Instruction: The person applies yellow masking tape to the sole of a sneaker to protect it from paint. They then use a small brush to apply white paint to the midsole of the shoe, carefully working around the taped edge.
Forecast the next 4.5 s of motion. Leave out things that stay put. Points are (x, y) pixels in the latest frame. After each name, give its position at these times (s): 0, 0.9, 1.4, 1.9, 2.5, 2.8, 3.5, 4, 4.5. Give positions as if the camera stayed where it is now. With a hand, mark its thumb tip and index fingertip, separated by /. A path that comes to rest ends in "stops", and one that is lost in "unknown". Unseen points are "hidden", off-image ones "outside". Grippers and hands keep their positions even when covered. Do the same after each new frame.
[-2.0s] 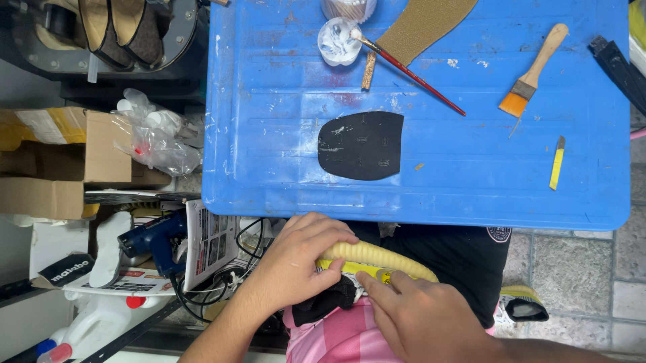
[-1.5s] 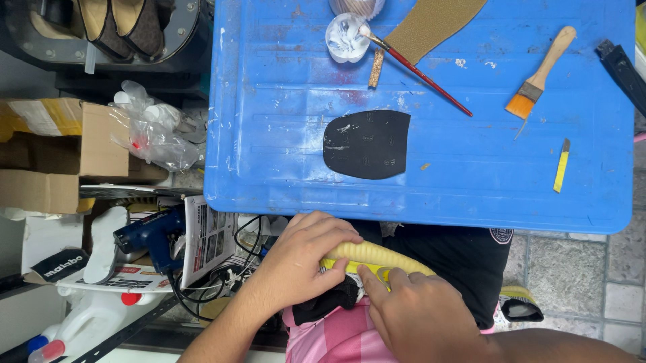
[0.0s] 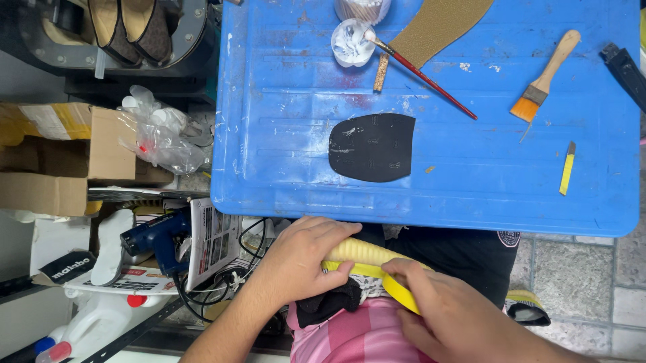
black-and-white knit sneaker with taped sole: (361, 272) (378, 281) (440, 234) (440, 191) (441, 187) (440, 185) stops
yellow masking tape roll: (402, 291) (436, 308) (528, 275) (488, 247) (484, 243) (477, 240) (476, 227) stops
left hand: (349, 266)/(355, 233) (356, 282)/(363, 253) (395, 241)/(392, 209) (385, 206)/(382, 177) (386, 207)/(381, 179) (386, 208)/(380, 178) (392, 208)/(381, 179) (398, 209)/(388, 179) (400, 206)/(389, 180)
right hand: (397, 315)/(388, 269) (431, 300)/(434, 271) (518, 242)/(524, 210) (504, 254)/(517, 241) (472, 297)/(517, 269) (460, 290)/(514, 274) (459, 268)/(501, 251) (461, 272)/(498, 254) (469, 266)/(495, 255)

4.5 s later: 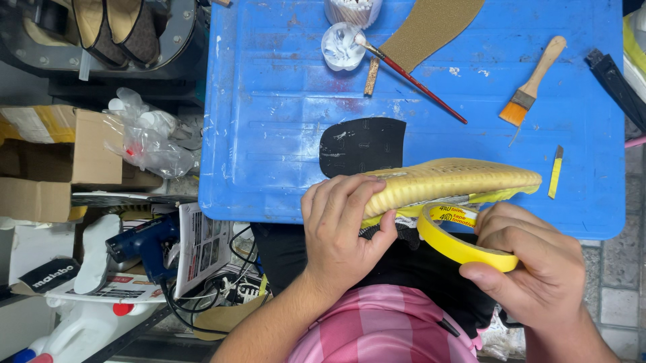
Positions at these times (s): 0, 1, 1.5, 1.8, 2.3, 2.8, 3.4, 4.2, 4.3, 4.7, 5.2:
yellow masking tape roll: (467, 235) (479, 244) (476, 239) (476, 231) (478, 229) (481, 228) (485, 231) (482, 237) (492, 241) (504, 237) (523, 236)
left hand: (390, 211)/(379, 185) (396, 213)/(389, 184) (400, 212)/(388, 183) (400, 212)/(385, 185) (402, 210)/(387, 184) (401, 212)/(389, 184) (407, 205)/(407, 183) (413, 206)/(407, 187) stops
right hand: (459, 271)/(484, 259) (515, 269)/(515, 265) (517, 254)/(510, 252) (520, 242)/(509, 243) (529, 235)/(511, 243) (537, 234)/(510, 243) (545, 237)/(518, 242) (520, 248)/(519, 252) (522, 256)/(526, 257) (502, 269)/(471, 227) (480, 284)/(452, 220)

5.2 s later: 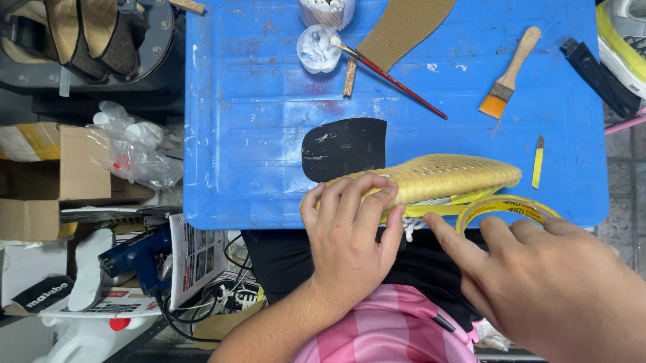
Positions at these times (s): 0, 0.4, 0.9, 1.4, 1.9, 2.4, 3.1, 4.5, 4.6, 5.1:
black-and-white knit sneaker with taped sole: (414, 187) (411, 186) (411, 185) (411, 185) (413, 186) (434, 184) (438, 182) (447, 186) (434, 182) (427, 186)
yellow masking tape roll: (508, 230) (522, 214) (523, 223) (521, 220) (520, 224) (518, 224) (523, 222) (524, 230) stops
left hand: (397, 210)/(390, 191) (396, 208)/(388, 189) (395, 209)/(389, 190) (387, 214)/(390, 186) (392, 215)/(390, 187) (413, 216)/(422, 179) (418, 206)/(431, 176) (445, 211)/(445, 175) (459, 210)/(461, 170) (467, 200)/(475, 177)
right hand: (469, 280)/(438, 218) (468, 272)/(434, 218) (459, 272)/(430, 215) (459, 264)/(430, 209) (455, 267)/(429, 212) (464, 268)/(429, 209) (467, 269)/(442, 207) (470, 254)/(482, 229) (471, 257)/(483, 232) (466, 250)/(488, 236)

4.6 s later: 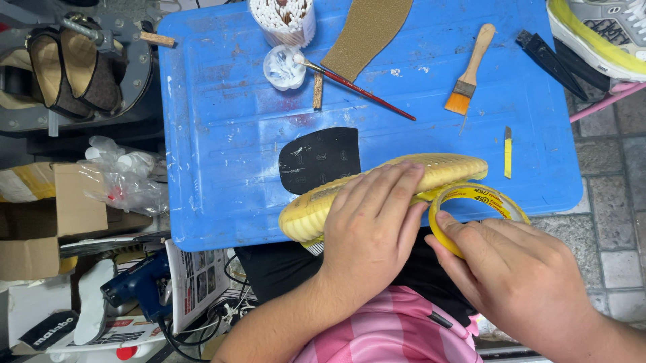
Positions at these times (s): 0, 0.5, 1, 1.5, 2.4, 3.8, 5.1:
black-and-white knit sneaker with taped sole: (394, 182) (390, 186) (390, 188) (368, 194) (358, 198) (372, 192) (398, 184)
yellow masking tape roll: (477, 219) (478, 221) (500, 212) (506, 213) (484, 222) (536, 167) (536, 167)
left hand: (421, 206)/(416, 167) (429, 196)/(432, 173) (432, 195)/(431, 175) (452, 209)/(458, 184) (449, 194)/(449, 187) (434, 205)/(457, 188) (422, 198)/(436, 159)
right hand: (441, 250)/(448, 225) (436, 244)/(454, 228) (459, 227)/(481, 210) (459, 231)/(477, 214) (434, 249)/(453, 261) (436, 196)/(457, 190) (429, 197)/(449, 188)

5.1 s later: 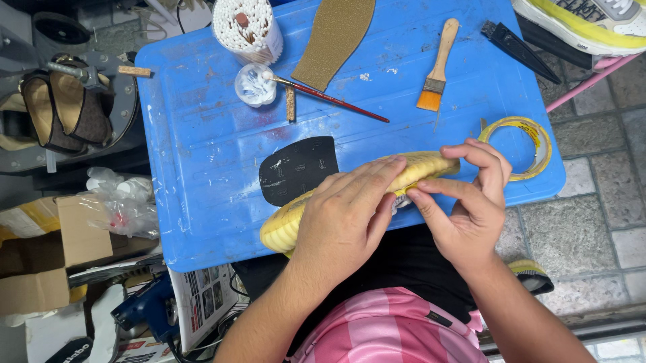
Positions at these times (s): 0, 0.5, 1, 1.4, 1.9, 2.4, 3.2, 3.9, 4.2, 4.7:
black-and-white knit sneaker with taped sole: (368, 187) (368, 187) (377, 195) (364, 196) (343, 203) (278, 143) outside (419, 6) stops
thin red-handled paintbrush: (327, 98) (327, 98) (327, 98) (327, 98) (327, 98) (327, 98) (327, 98) (327, 98) (250, 85) (325, 61)
small clear cup of white paint: (255, 86) (255, 86) (255, 86) (255, 86) (255, 86) (255, 86) (255, 86) (277, 100) (280, 104) (322, 134)
left hand: (394, 198)/(401, 159) (395, 198)/(403, 162) (364, 212)/(362, 171) (341, 216)/(331, 178) (362, 195)/(359, 148) (202, 170)/(272, 124) (267, 106)/(230, 64) (273, 119)/(218, 78) (270, 120)/(217, 79) (306, 150)/(267, 88)
right hand: (406, 196)/(424, 185) (409, 197)/(426, 187) (418, 186)/(436, 166) (416, 175)/(426, 145) (391, 149)/(416, 114) (419, 234)/(403, 137) outside (366, 120)/(376, 100) (327, 120)/(334, 109) (393, 125)/(391, 117)

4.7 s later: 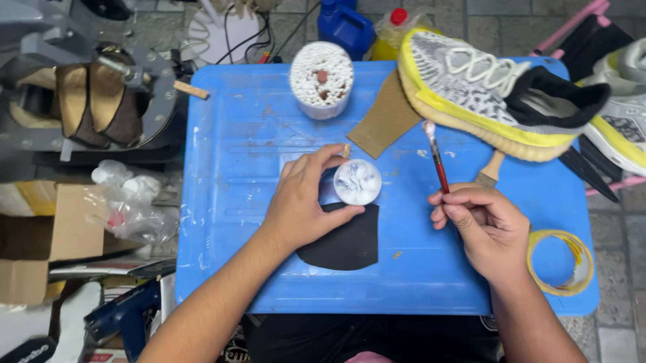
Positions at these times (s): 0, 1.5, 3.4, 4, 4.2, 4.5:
black-and-white knit sneaker with taped sole: hidden outside (612, 288) (363, 302) (396, 294) (405, 272)
thin red-handled paintbrush: (440, 171) outside hidden (453, 244) (481, 223) (505, 249)
small clear cup of white paint: (357, 183) (333, 152) stops
left hand: (358, 213)/(337, 147) outside (392, 316)/(379, 237) outside/(344, 286) (312, 355)/(343, 274) (314, 327)/(350, 253)
right hand: (452, 208)/(451, 200) outside outside (385, 263)/(430, 272) (411, 228)/(468, 241) (539, 259)/(500, 209)

